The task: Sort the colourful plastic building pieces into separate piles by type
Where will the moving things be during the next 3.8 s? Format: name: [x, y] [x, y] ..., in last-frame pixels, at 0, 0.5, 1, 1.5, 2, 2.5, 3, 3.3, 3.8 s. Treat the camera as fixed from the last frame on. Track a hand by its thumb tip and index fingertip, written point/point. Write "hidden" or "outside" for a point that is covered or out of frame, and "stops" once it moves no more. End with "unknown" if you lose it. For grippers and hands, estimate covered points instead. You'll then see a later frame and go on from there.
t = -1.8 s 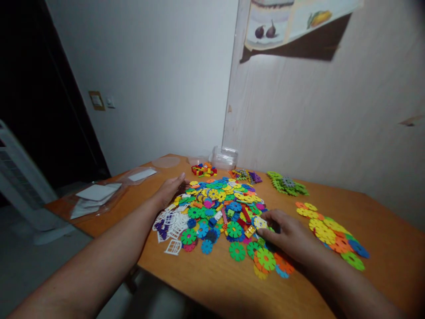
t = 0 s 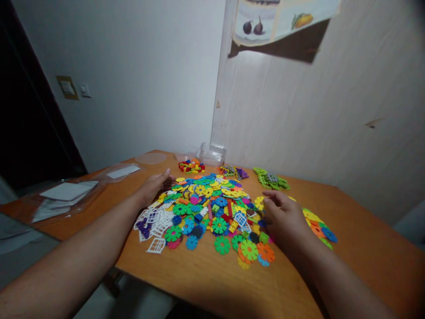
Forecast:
yellow snowflake disc: [260, 203] [306, 212] hidden hidden hidden hidden hidden hidden hidden
yellow snowflake disc: hidden hidden hidden [238, 210] [238, 212] [245, 208] [266, 198] [286, 200] [302, 210]
left hand: [170, 170]/[176, 181] [171, 170]/[176, 180] [171, 170]/[176, 180] [171, 170]/[176, 180] [172, 171]/[178, 182] [169, 169]/[180, 180] [190, 164]/[185, 174] [232, 180]/[233, 182] [223, 192]/[223, 193]
right hand: [265, 198]/[263, 195] [311, 205]/[310, 205] unknown

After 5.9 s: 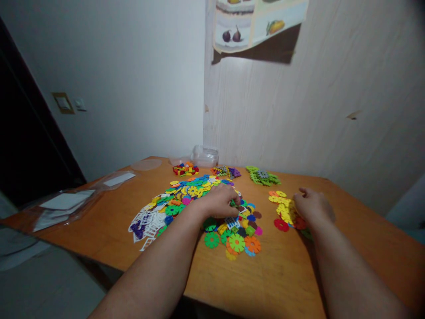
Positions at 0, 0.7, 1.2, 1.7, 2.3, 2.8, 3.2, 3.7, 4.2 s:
blue snowflake disc: hidden [239, 205] [269, 190] [288, 207] [288, 207] [288, 207] [288, 207] [288, 207] hidden
green snowflake disc: hidden hidden hidden hidden hidden hidden [235, 198] [282, 197] [276, 203]
left hand: [238, 213]/[238, 210] [237, 203]/[236, 204] [245, 201]/[245, 199] [228, 199]/[233, 199] [218, 199]/[216, 201] [216, 193]/[222, 186] [234, 197]/[236, 186] [212, 192]/[213, 191] [212, 206]/[209, 201]

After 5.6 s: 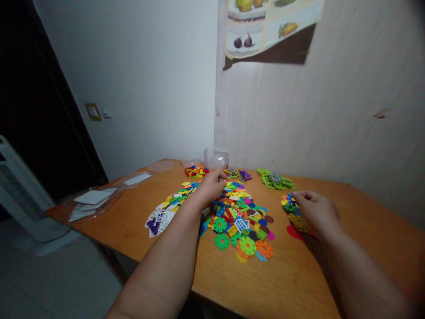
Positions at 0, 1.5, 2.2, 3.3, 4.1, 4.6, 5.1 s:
green snowflake disc: hidden hidden [279, 197] [289, 208] stops
left hand: [224, 185]/[227, 183] [216, 187]/[219, 188] [235, 189]/[237, 187] [224, 197]/[220, 197] [223, 196]/[219, 198] [221, 197]/[220, 197] [219, 188]/[222, 187]

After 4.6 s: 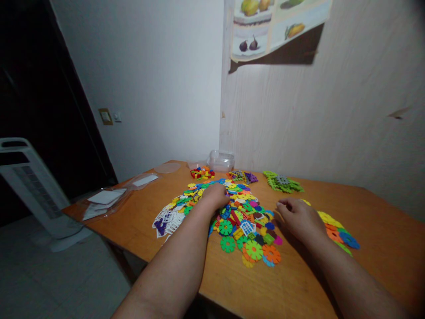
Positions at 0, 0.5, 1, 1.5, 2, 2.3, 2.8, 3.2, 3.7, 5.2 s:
purple snowflake disc: hidden [228, 191] [232, 198] [236, 196] [257, 200] [289, 196] [316, 212] stops
left hand: [227, 199]/[225, 199] [224, 190]/[228, 189] [230, 195]/[231, 196] [234, 192]/[233, 195] [254, 196]/[251, 197] [238, 191]/[241, 189] [238, 200]/[242, 198] [242, 201]/[241, 201] [257, 200]/[257, 197] [227, 193]/[231, 192]
right hand: [279, 203]/[278, 207] [279, 203]/[277, 208] [278, 203]/[276, 207] [275, 203]/[272, 206] [262, 201]/[258, 200] [292, 195]/[290, 198] [319, 206]/[320, 212] [303, 198]/[301, 200] [263, 201]/[260, 196] [305, 198]/[302, 199]

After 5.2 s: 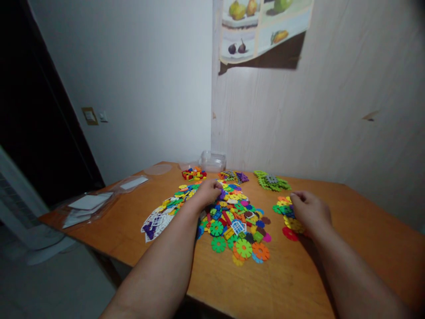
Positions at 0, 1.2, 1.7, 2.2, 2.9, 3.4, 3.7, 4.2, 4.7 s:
yellow snowflake disc: hidden hidden hidden hidden hidden hidden [250, 200] [292, 207] [298, 207]
left hand: [219, 194]/[223, 193] [233, 203]/[233, 202] [225, 198]/[228, 193] [232, 205]/[232, 205] [233, 203]/[232, 204] [233, 198]/[234, 201] [250, 204]/[250, 198] [230, 199]/[233, 197] [230, 195]/[232, 197]
right hand: [292, 196]/[290, 197] [301, 203]/[304, 202] [301, 203]/[309, 200] [292, 196]/[295, 196] [284, 196]/[284, 196] [262, 200]/[261, 199] [251, 202]/[248, 202] [297, 207]/[296, 208] [304, 200]/[303, 199]

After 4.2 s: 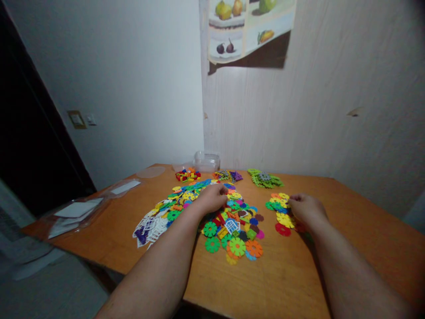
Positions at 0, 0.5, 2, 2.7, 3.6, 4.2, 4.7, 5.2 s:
green snowflake disc: hidden hidden hidden [244, 202] [293, 203] [294, 204] hidden hidden
red snowflake disc: hidden hidden hidden hidden hidden [245, 198] [288, 201] [289, 204]
left hand: [224, 198]/[227, 197] [224, 194]/[226, 197] [234, 207]/[231, 208] [242, 195]/[240, 202] [234, 203]/[235, 206] [243, 197]/[244, 192] [220, 186]/[220, 184] [212, 193]/[216, 193]
right hand: [290, 203]/[288, 204] [296, 196]/[295, 195] [291, 194]/[291, 194] [247, 199]/[245, 195] [296, 202]/[297, 203] [249, 196]/[247, 198] [288, 197]/[288, 199] [291, 200]/[295, 199]

